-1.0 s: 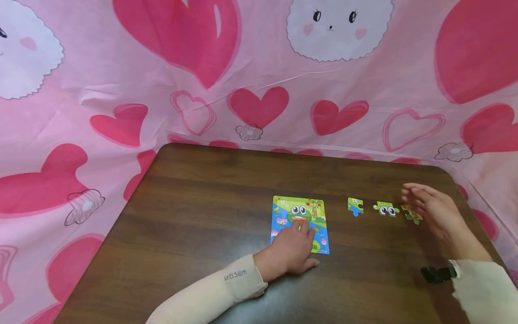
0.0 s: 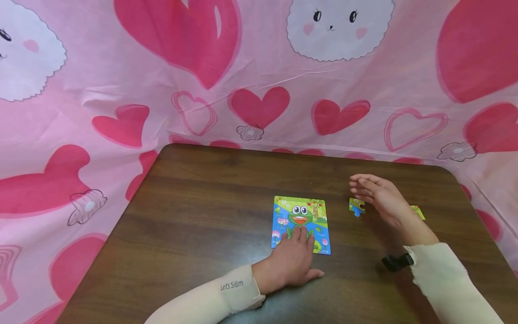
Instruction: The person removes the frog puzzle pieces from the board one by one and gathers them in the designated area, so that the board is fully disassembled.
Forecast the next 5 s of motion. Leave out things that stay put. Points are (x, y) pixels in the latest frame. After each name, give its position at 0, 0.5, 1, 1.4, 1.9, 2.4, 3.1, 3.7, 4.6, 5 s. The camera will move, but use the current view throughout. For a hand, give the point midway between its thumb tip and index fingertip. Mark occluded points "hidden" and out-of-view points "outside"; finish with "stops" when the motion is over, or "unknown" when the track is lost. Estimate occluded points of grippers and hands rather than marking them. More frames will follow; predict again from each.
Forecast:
right hand: (356, 180) (328, 188) (300, 193) (287, 198) (278, 201) (277, 207) (281, 211) (286, 212) stops

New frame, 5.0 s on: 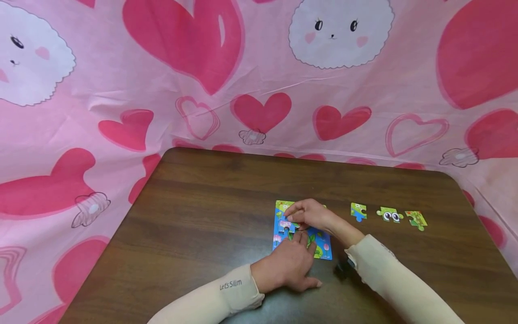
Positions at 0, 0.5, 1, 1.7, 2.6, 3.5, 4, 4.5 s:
blue puzzle piece with pink lotus: (287, 226) (301, 216) (329, 215) (361, 227) (365, 234) stops
right hand: (287, 219) (302, 209) (329, 208) (362, 220) (365, 226) (370, 225) (376, 223) (381, 217)

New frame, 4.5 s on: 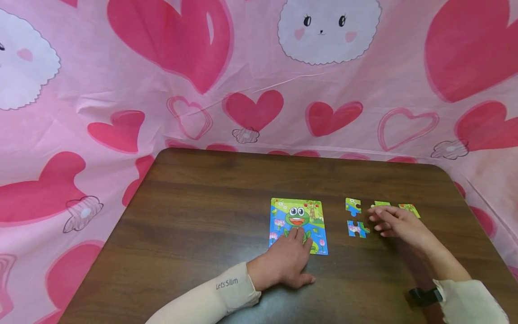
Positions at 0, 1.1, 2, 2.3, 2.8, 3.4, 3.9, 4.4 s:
right hand: (374, 211) (338, 200) (303, 200) (297, 200) (293, 201) (291, 203) (292, 207) (293, 212)

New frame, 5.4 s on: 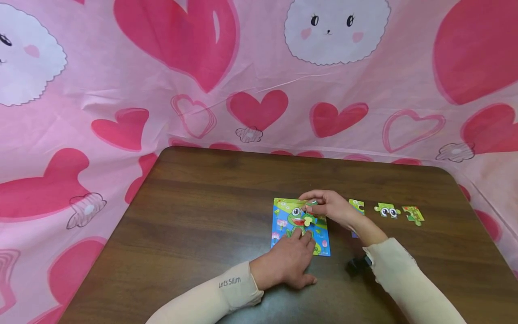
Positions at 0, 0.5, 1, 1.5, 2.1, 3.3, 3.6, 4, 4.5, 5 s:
puzzle piece with red frog mouth: (308, 215) (333, 210) (364, 210) (392, 228) (397, 239) (393, 236) stops
right hand: (304, 205) (331, 198) (363, 197) (389, 213) (391, 224) (378, 202) (365, 197) (348, 194) (327, 197) (315, 201)

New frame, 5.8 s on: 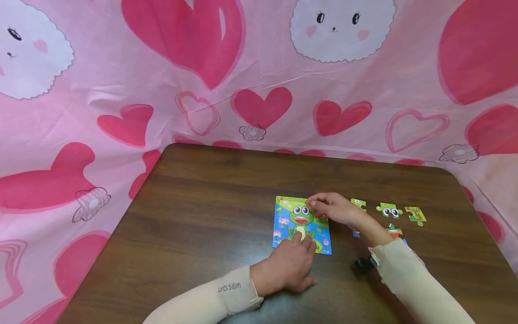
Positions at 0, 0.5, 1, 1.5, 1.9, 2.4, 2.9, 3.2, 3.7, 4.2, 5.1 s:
blue and green puzzle piece: (320, 225) (320, 225) (320, 225) (320, 225) (319, 224) (318, 224) (326, 219) (341, 213) (361, 211) (388, 216) (406, 245)
right hand: (310, 205) (305, 210) (304, 211) (312, 218) (310, 220) (310, 216) (318, 209) (333, 205) (356, 200) (386, 207) (416, 234)

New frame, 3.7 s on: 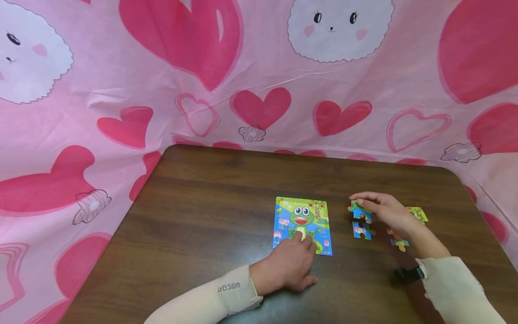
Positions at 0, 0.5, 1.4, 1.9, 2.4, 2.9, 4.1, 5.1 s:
blue and green puzzle piece: (361, 212) (388, 217) (407, 246) (408, 251) (430, 243) (421, 240) stops
right hand: (356, 200) (387, 208) (417, 235) (425, 247) (443, 237) (437, 220) (340, 196) (291, 208)

